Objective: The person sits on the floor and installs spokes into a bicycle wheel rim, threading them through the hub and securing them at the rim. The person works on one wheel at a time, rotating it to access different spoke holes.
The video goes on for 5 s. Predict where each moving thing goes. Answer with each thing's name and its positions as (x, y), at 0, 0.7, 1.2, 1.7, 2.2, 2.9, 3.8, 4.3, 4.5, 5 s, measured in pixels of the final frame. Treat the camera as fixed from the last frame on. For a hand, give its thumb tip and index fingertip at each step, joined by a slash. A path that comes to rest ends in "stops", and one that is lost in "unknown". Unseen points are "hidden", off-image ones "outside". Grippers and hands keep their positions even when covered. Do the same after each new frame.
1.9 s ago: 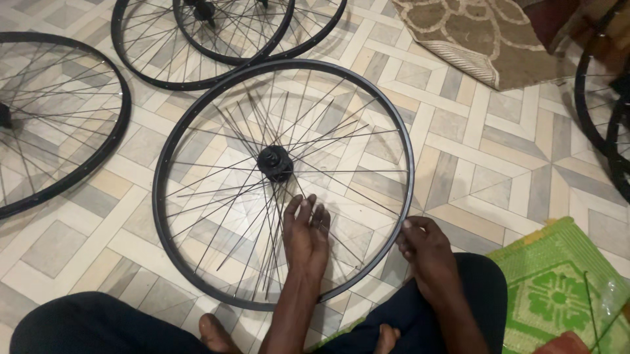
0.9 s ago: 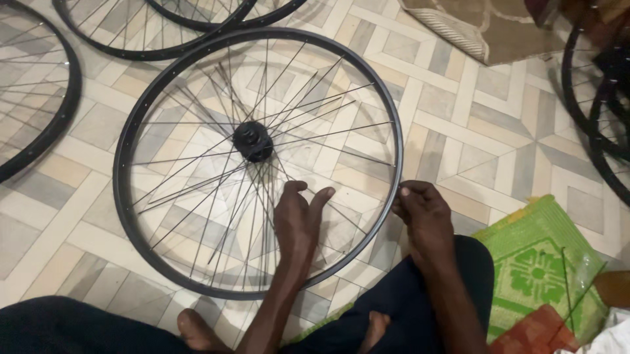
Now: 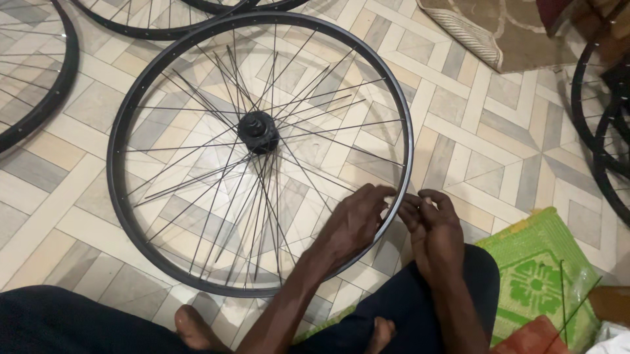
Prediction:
left hand: (386, 203)/(389, 190) (377, 200)/(385, 193) (377, 201)/(384, 193) (389, 199)/(395, 179) (391, 198)/(393, 171) (390, 183)/(387, 164) (371, 195)/(369, 199) (366, 190)/(366, 194) (365, 190)/(366, 193) (368, 192)/(355, 186)
right hand: (427, 201)/(421, 193) (398, 217)/(402, 211) (397, 217)/(399, 209) (397, 215)/(399, 203) (394, 214)/(395, 204) (409, 207)/(407, 199) (404, 218)/(400, 208) (394, 224)/(398, 216) (393, 223)/(398, 216) (392, 218)/(392, 211)

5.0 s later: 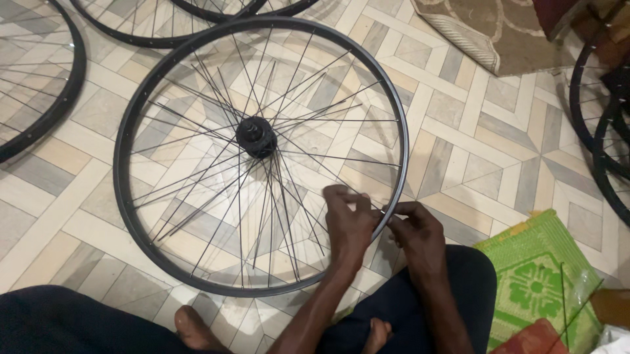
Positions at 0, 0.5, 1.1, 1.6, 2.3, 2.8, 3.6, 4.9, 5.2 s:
black bicycle wheel with loose spokes: (259, 148) (260, 148) (259, 147) (260, 147) (261, 147) (266, 152) (266, 152) (273, 154) (284, 126)
left hand: (365, 193)/(353, 189) (383, 199)/(372, 203) (386, 202)/(393, 174) (383, 201)/(389, 174) (382, 205)/(377, 193) (390, 202)/(377, 212) (392, 194)/(378, 206) (400, 219)/(398, 217) (398, 184)/(406, 170)
right hand: (389, 219)/(390, 213) (386, 218)/(387, 207) (386, 218)/(386, 213) (385, 216)/(385, 212) (386, 216)/(386, 210) (394, 214)/(396, 211) (394, 215)/(397, 209) (495, 300)/(502, 291) unknown

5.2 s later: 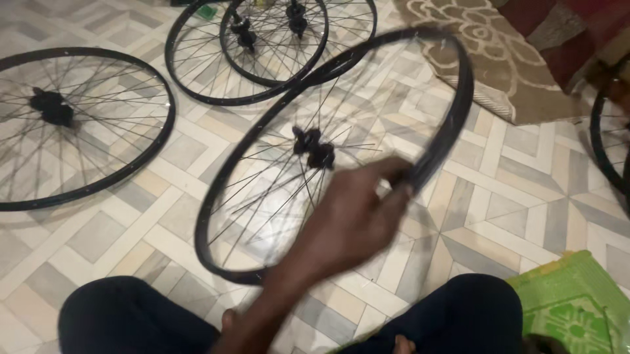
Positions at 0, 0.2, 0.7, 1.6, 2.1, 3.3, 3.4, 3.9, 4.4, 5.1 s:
black bicycle wheel with loose spokes: (323, 152) (316, 124) (246, 82) (277, 67) (281, 67) (300, 86) (297, 87) (276, 84) (298, 90) (333, 127)
left hand: (403, 193)/(411, 186) (310, 107)/(329, 91) outside (298, 144)/(257, 84) (267, 139)/(266, 131) (251, 154)/(265, 137) (252, 155)/(269, 141) (273, 163)/(296, 143) (281, 157)/(285, 151) (280, 124)/(293, 106)

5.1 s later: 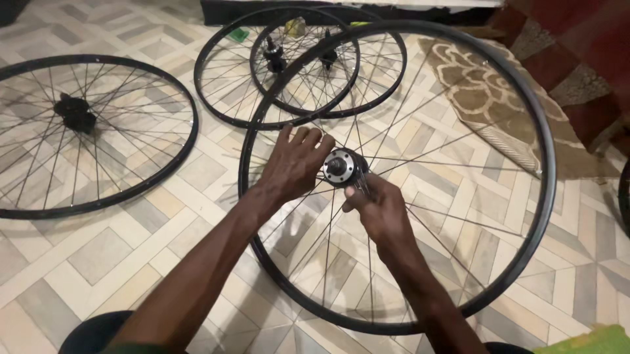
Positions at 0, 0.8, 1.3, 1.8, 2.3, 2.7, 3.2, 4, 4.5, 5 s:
black bicycle wheel with loose spokes: (370, 172) (331, 220) stops
left hand: (311, 160)/(327, 144) (316, 184)/(326, 175) (321, 183)/(330, 165) (299, 188)/(311, 154) (350, 245)/(327, 228) (346, 238)/(335, 237) (327, 225)/(331, 235) (346, 233)/(342, 248) (343, 236)/(337, 236) (347, 243)/(340, 247)
right hand: (351, 193)/(344, 191) (327, 216)/(324, 215) (329, 230)/(329, 222) (369, 292)/(366, 275) (369, 281)/(365, 278) (363, 287)/(357, 280) (378, 285)/(371, 273) (375, 284)/(364, 267) (368, 291)/(356, 275) (377, 290)/(366, 271)

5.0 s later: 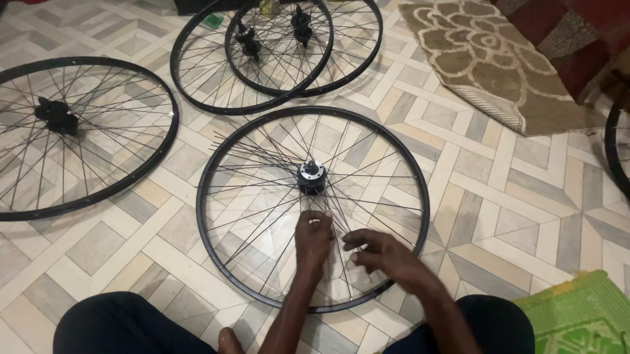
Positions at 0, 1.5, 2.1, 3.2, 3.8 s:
left hand: (331, 213)/(326, 218) (357, 231)/(327, 209) (364, 226)/(330, 210) (368, 227)/(336, 212) (368, 225)/(337, 211)
right hand: (360, 254)/(350, 238) (407, 250)/(419, 226) outside outside outside

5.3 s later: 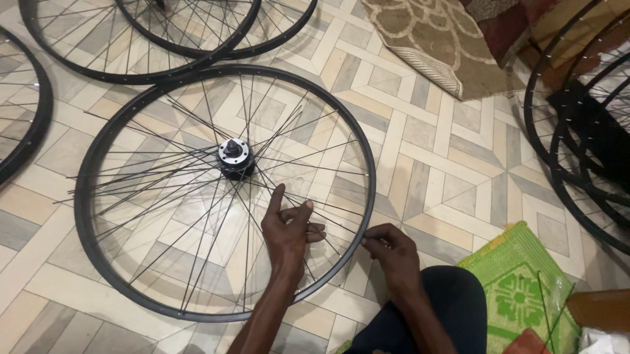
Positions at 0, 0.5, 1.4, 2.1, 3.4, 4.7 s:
handful of silver spoke nipples: (386, 244) (381, 246) (376, 243) (371, 243) stops
left hand: (312, 203)/(282, 187) (309, 204)/(280, 187) (313, 206)/(280, 189) (350, 229)/(354, 212) (344, 239)/(352, 220) (347, 231)/(351, 209)
right hand: (366, 243)/(366, 237) (361, 246)/(363, 243) (359, 242)/(358, 238) (352, 245)/(355, 238) (347, 243)/(350, 240) (349, 245)/(352, 242)

